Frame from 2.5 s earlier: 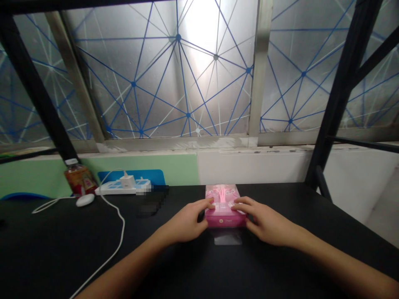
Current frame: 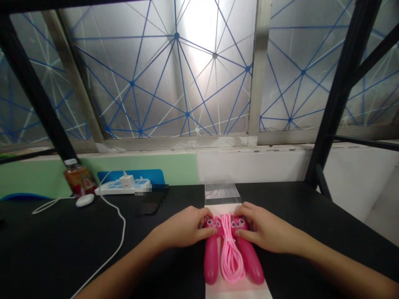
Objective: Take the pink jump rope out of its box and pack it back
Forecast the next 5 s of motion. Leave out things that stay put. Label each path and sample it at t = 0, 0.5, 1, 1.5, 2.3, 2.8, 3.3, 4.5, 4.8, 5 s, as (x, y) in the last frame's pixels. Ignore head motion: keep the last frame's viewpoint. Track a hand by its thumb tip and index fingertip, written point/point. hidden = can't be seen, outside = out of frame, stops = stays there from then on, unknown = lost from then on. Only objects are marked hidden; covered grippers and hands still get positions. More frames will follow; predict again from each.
clear plastic box: (223, 195) (223, 195) (223, 195) (223, 195) (218, 198) (220, 203) (217, 207) (218, 208) stops
pink cardboard insert tray: (232, 249) (232, 249) (232, 249) (230, 241) (227, 233) (224, 229) (218, 224) (219, 211) stops
pink jump rope: (230, 244) (227, 242) (228, 241) (227, 234) (223, 224) (222, 224) (216, 209) (218, 201) stops
left hand: (217, 231)/(214, 223) (212, 232)/(211, 223) (214, 231)/(212, 220) (214, 213)/(213, 205) (203, 215)/(208, 212) (202, 218)/(212, 212) (199, 220)/(206, 217) (201, 225)/(208, 216) (205, 224)/(211, 217) (205, 224)/(211, 217)
right hand: (239, 232)/(235, 224) (236, 230)/(233, 221) (232, 236)/(230, 220) (226, 277)/(212, 247) (220, 256)/(213, 234) outside (231, 297)/(211, 268) (242, 226)/(234, 214) (243, 225)/(235, 222) (238, 243)/(233, 231)

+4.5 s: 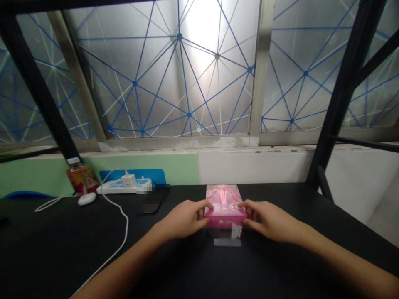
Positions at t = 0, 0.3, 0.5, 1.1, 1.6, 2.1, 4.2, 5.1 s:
clear plastic box: (224, 205) (228, 205) (227, 205) (226, 206) (225, 206) (225, 207) (228, 193) (223, 194)
pink cardboard insert tray: (224, 208) (227, 208) (227, 208) (226, 209) (225, 208) (225, 210) (239, 241) (231, 243)
pink jump rope: (223, 199) (226, 199) (226, 198) (225, 199) (223, 199) (224, 201) (238, 236) (231, 239)
left hand: (207, 221)/(214, 213) (211, 220)/(217, 214) (211, 220)/(217, 214) (216, 221)/(217, 216) (213, 221)/(216, 215) (213, 220)/(216, 216) (216, 199)/(218, 191) (217, 229)/(213, 221)
right hand: (248, 222)/(239, 211) (248, 222)/(240, 219) (244, 239)/(238, 227) (239, 220)/(237, 206) (243, 222)/(237, 214) (245, 220)/(239, 216) (254, 267)/(247, 270) (241, 226)/(235, 220)

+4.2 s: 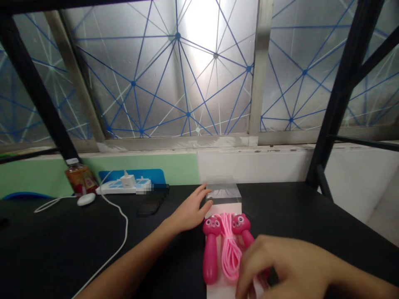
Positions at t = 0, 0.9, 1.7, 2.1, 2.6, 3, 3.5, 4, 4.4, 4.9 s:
clear plastic box: (223, 195) (217, 197) (217, 197) (217, 197) (219, 195) (215, 197) (218, 199) (221, 204) stops
pink cardboard insert tray: (231, 247) (225, 247) (225, 247) (225, 245) (226, 243) (224, 247) (227, 239) (229, 233) (223, 229) (224, 223)
pink jump rope: (229, 243) (225, 243) (223, 243) (223, 237) (224, 237) (222, 240) (223, 235) (225, 227) (222, 221) (222, 207)
left hand: (211, 202)/(214, 193) (210, 233)/(207, 224) (209, 233)/(207, 224) (211, 231)/(211, 218) (205, 209)/(208, 197) (201, 210)/(206, 204) (204, 211)/(208, 209) (207, 218)/(216, 211) (203, 218)/(214, 213) (207, 218)/(215, 214)
right hand: (245, 276)/(238, 278) (235, 230)/(229, 224) (230, 231)/(229, 219) (217, 278)/(206, 247) (221, 280)/(211, 250) (221, 294)/(211, 258) (220, 269)/(212, 245) (219, 253)/(214, 232) (219, 288)/(214, 266) (229, 282)/(216, 255)

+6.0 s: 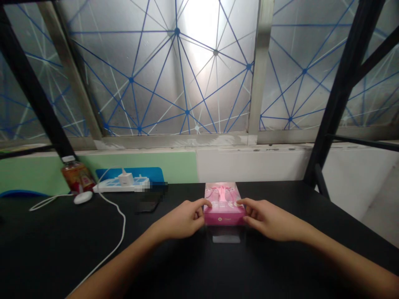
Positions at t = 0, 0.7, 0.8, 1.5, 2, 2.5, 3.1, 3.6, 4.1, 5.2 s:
clear plastic box: (223, 203) (223, 203) (224, 203) (223, 202) (223, 203) (224, 203) (224, 204) (226, 206) (228, 206) (230, 193)
pink cardboard insert tray: (223, 206) (224, 205) (224, 206) (223, 205) (223, 206) (224, 206) (224, 207) (226, 208) (228, 209) (244, 255)
pink jump rope: (223, 197) (223, 196) (223, 197) (223, 196) (222, 197) (224, 197) (223, 198) (225, 199) (227, 200) (249, 246)
left hand: (206, 218)/(213, 211) (209, 218)/(213, 212) (209, 218)/(213, 213) (211, 218)/(214, 213) (211, 218)/(213, 211) (211, 215)/(215, 210) (209, 217)/(216, 214) (215, 212)/(218, 215) (215, 212)/(219, 214) (219, 195)/(220, 191)
right hand: (245, 219)/(236, 209) (240, 222)/(236, 223) (239, 232)/(235, 226) (241, 215)/(239, 217) (241, 221)/(236, 220) (243, 218)/(234, 212) (245, 219)/(236, 214) (242, 219)/(235, 213) (244, 216)/(239, 217) (277, 287)/(263, 286)

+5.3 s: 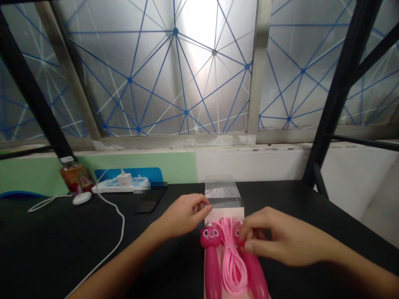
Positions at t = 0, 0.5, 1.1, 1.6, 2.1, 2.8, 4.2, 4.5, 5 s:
clear plastic box: (223, 196) (223, 196) (223, 196) (223, 196) (216, 195) (219, 200) (218, 206) stops
pink cardboard insert tray: (232, 259) (232, 259) (232, 259) (223, 250) (224, 245) (224, 229) (218, 216) (217, 209) (216, 209)
pink jump rope: (232, 252) (231, 244) (217, 247) (220, 241) (220, 237) (219, 217) (216, 205) (215, 200) (214, 200)
left hand: (210, 209)/(210, 207) (219, 233)/(221, 222) (203, 234)/(205, 225) (211, 231)/(210, 218) (203, 208)/(206, 201) (200, 216)/(209, 210) (207, 231)/(208, 217) (202, 221)/(206, 215) (200, 223)/(205, 216)
right hand: (249, 255)/(243, 252) (241, 233)/(234, 224) (225, 233)/(224, 226) (213, 288)/(202, 252) (219, 283)/(209, 257) (217, 242)/(209, 225) (232, 229)/(226, 206) (234, 222)/(229, 210) (238, 223)/(233, 215)

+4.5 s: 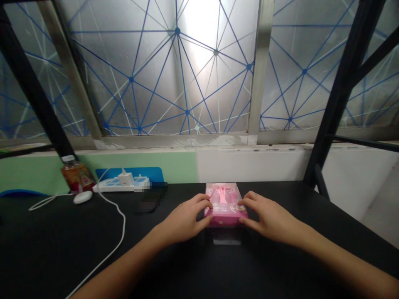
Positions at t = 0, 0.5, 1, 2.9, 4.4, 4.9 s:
clear plastic box: (224, 204) (224, 204) (225, 204) (202, 212) (199, 215) (222, 204)
pink cardboard insert tray: (224, 207) (224, 207) (224, 206) (206, 213) (204, 216) (223, 207)
pink jump rope: (223, 198) (222, 197) (223, 197) (196, 206) (193, 209) (220, 197)
left hand: (212, 218)/(215, 212) (209, 220)/(213, 213) (209, 220)/(214, 214) (186, 228)/(187, 221) (182, 234)/(183, 225) (203, 219)/(211, 213)
right hand: (243, 219)/(238, 208) (247, 220)/(242, 212) (246, 249)/(237, 228) unknown

